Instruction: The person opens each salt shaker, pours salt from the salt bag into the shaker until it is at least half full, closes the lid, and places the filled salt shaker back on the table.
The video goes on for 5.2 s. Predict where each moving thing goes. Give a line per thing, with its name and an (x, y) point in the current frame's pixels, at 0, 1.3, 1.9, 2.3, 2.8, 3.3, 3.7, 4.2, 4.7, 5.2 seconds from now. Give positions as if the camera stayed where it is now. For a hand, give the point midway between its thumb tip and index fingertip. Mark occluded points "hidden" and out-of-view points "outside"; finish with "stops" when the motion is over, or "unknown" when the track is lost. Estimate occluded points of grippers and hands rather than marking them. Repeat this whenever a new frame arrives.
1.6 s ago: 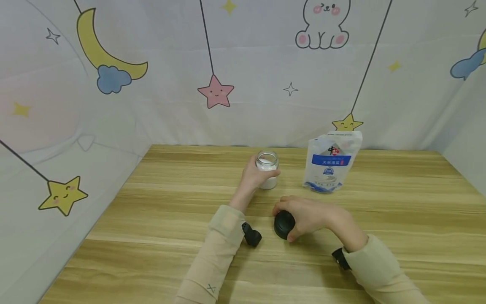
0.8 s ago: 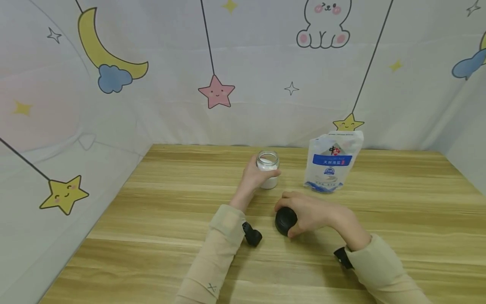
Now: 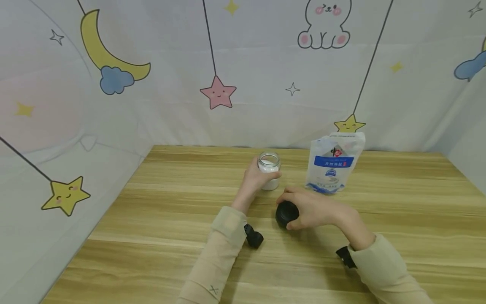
black salt shaker lid: (288, 215) (287, 181) (287, 172) (284, 168) (282, 164) (280, 161) (278, 159) (276, 158) (273, 157) (269, 157)
right hand: (277, 214) (277, 179) (277, 171) (276, 165) (275, 159) (274, 155) (272, 155) (272, 149) (266, 149) (263, 150)

